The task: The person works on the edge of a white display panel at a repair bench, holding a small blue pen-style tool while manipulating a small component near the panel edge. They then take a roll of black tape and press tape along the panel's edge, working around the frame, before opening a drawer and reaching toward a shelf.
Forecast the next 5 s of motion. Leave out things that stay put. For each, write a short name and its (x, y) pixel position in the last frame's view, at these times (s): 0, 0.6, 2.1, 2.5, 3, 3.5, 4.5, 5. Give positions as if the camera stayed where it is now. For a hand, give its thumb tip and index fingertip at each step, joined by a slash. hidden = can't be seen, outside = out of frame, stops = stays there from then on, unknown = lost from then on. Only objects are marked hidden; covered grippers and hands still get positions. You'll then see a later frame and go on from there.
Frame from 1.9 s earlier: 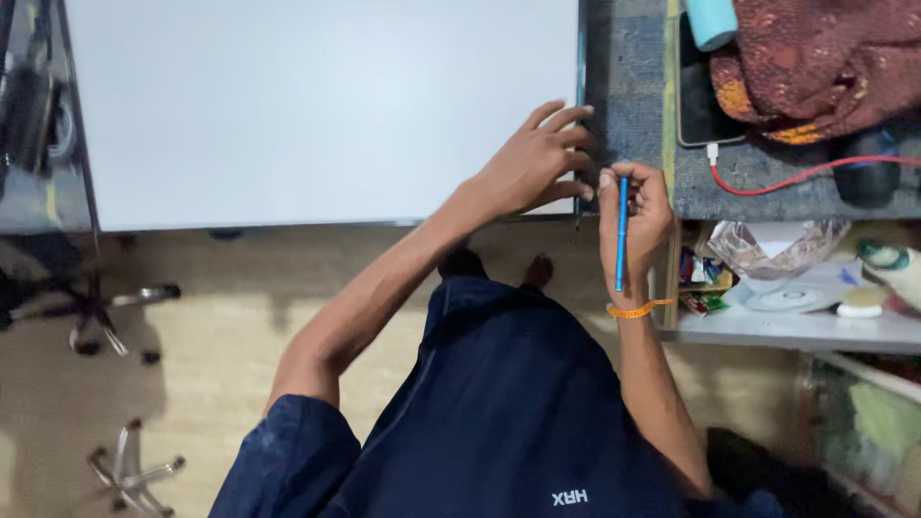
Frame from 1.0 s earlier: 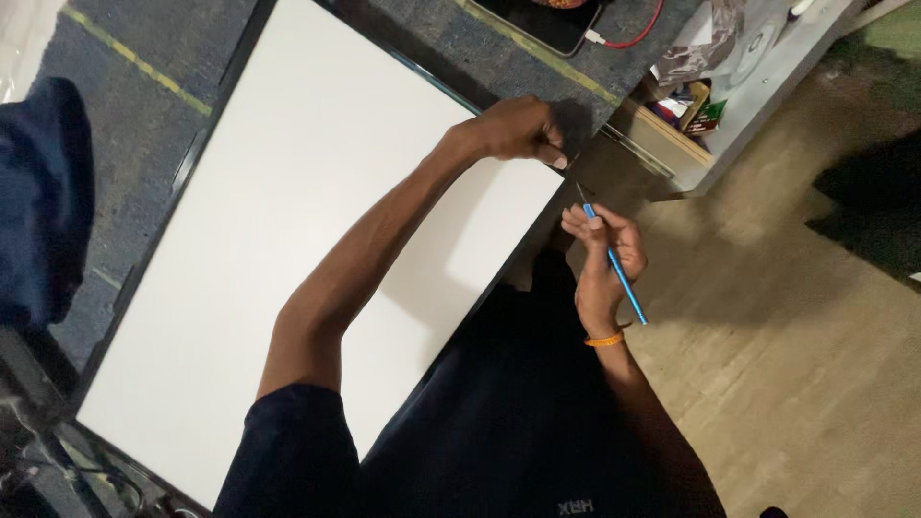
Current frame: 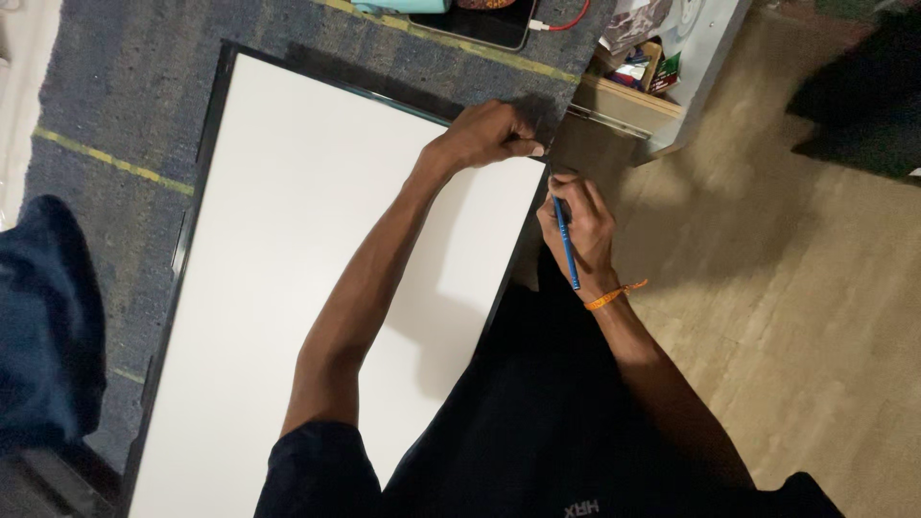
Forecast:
blue pen-style craft knife: (564, 239) (558, 238) (581, 207) (674, 194) (679, 218) (687, 169) (649, 248) (602, 376)
left hand: (535, 154)/(521, 154) (534, 153)/(526, 151) (539, 154)/(521, 155) (534, 131)/(504, 139) (529, 143)/(520, 139) (533, 132)/(511, 132) (588, 272)/(581, 260) (551, 395)/(550, 388)
right hand: (550, 196)/(555, 185) (547, 192)/(554, 183) (571, 165)/(578, 157) (641, 149)/(642, 149) (649, 177)/(645, 183) (645, 137)/(638, 146) (602, 273)/(596, 264) (582, 406)/(557, 425)

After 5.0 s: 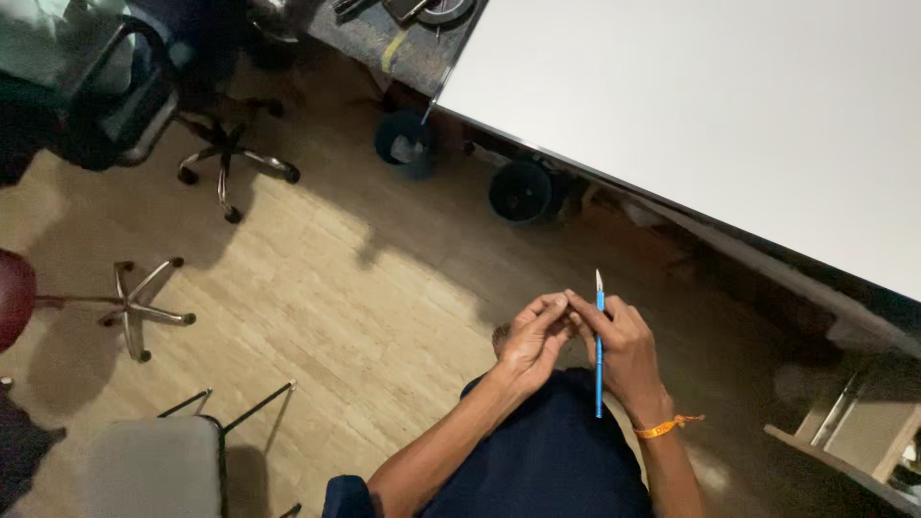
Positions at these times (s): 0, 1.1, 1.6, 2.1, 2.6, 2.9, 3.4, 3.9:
blue pen-style craft knife: (599, 348) (436, 97) (410, 55) stops
roll of black tape: outside outside outside outside outside outside (472, 20) hidden
left hand: (560, 300)/(566, 300) (415, 230)/(422, 253) (410, 149)/(417, 149) (459, 180)/(461, 193) (430, 181)/(442, 179) (356, 224)/(364, 227) (347, 275)/(358, 277) (357, 206)/(369, 212)
right hand: (576, 323)/(568, 295) (424, 63)/(410, 62) (409, 39)/(389, 32) (423, 207)/(410, 195) (425, 214)/(417, 197) (445, 55)/(438, 41) (505, 33)/(491, 24) outside

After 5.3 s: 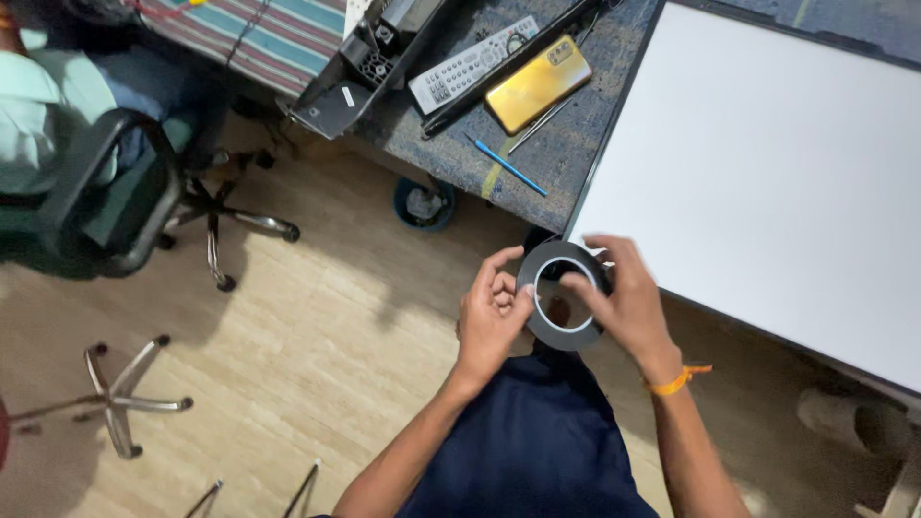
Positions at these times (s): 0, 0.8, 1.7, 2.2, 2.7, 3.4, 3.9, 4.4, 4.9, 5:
roll of black tape: (563, 295) (685, 309) (660, 306) (657, 303) (639, 296) (601, 298) (593, 300) (590, 300) (633, 287) (637, 287)
left hand: (532, 289)/(520, 250) (605, 291)/(612, 292) (574, 266)/(572, 266) (531, 269)/(512, 252) (539, 246)/(535, 239) (540, 231)/(541, 236) (506, 237)/(521, 239) (533, 246)/(538, 245) stops
right hand: (569, 280)/(592, 243) (641, 286)/(637, 263) (618, 283)/(615, 274) (615, 269)/(613, 264) (596, 262)/(595, 259) (570, 262)/(564, 257) (582, 263)/(567, 253) (579, 263)/(567, 252) (591, 260)/(592, 254) (596, 266)/(588, 258)

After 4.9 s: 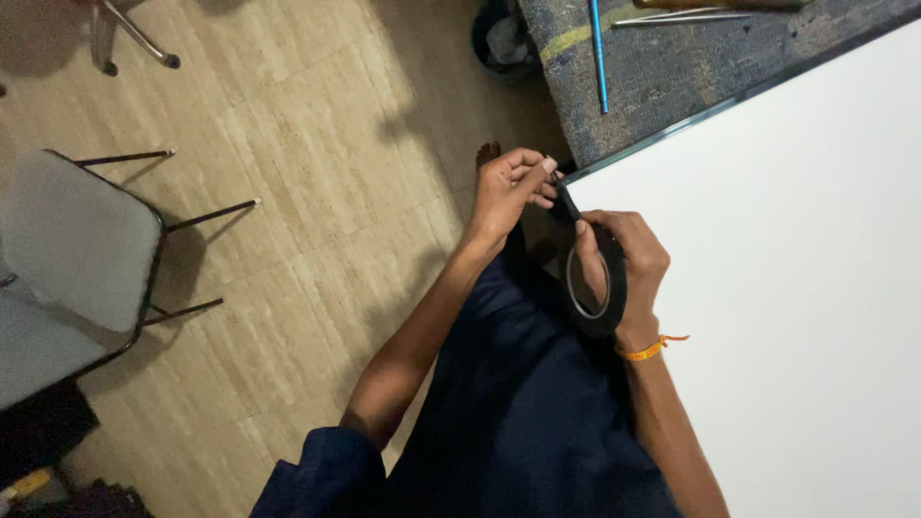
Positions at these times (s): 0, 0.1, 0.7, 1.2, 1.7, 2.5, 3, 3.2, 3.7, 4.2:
roll of black tape: (594, 279) (598, 283) (597, 283) (600, 270) (595, 246) stops
left hand: (548, 162)/(554, 167) (551, 163)/(553, 167) (548, 163)/(551, 168) (553, 150)/(556, 152) (553, 119)/(560, 127) (539, 126)/(555, 140) (534, 124)/(556, 140) (535, 122)/(557, 142) (545, 128)/(567, 150) (549, 129)/(568, 150)
right hand: (583, 221)/(590, 217) (582, 232)/(582, 217) (581, 233)/(580, 218) (584, 221)/(585, 209) (580, 198)/(581, 183) (578, 194)/(578, 177) stops

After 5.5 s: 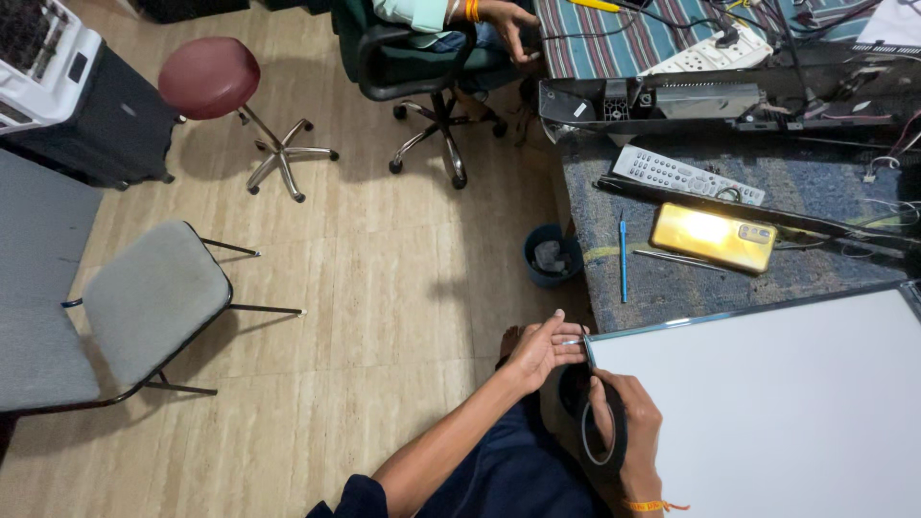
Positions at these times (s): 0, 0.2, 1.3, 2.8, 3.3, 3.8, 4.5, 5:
roll of black tape: (603, 427) (602, 428) (602, 430) (603, 436) (605, 436) (604, 436) (608, 483) (609, 489)
left hand: (558, 311)/(582, 332) (561, 314)/(582, 333) (558, 318)/(578, 335) (581, 341)/(583, 349) (582, 345)/(582, 349) (585, 349)/(581, 351) stops
right hand: (596, 381)/(599, 370) (595, 381)/(598, 370) (595, 382)/(597, 372) (595, 388)/(597, 380) (595, 387)/(597, 377) (596, 387)/(597, 377) (603, 438)/(603, 421) (603, 438)/(602, 422)

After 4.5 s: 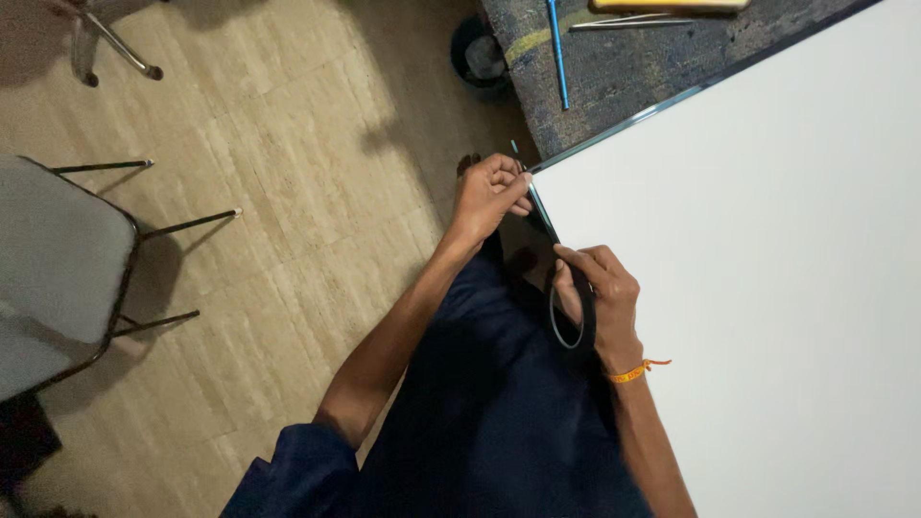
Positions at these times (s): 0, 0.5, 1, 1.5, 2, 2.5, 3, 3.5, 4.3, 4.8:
roll of black tape: (571, 305) (573, 311) (573, 309) (569, 307) (568, 302) (570, 288) (584, 335) (587, 374) stops
left hand: (528, 175)/(525, 176) (529, 175)/(525, 178) (521, 177)/(502, 151) (523, 180)/(534, 179) (530, 230)/(561, 209) (564, 224)/(570, 218) (551, 226)/(554, 226) (547, 238)/(541, 232) (536, 269)/(549, 252) (556, 310)/(562, 294)
right hand: (561, 262)/(559, 246) (561, 263)/(558, 247) (558, 263)/(558, 247) (556, 261)/(556, 245) (557, 264)/(556, 244) (557, 250)/(561, 233) (568, 297)/(569, 276) (577, 331)/(575, 310) (574, 326)/(572, 310) (570, 332)/(570, 318)

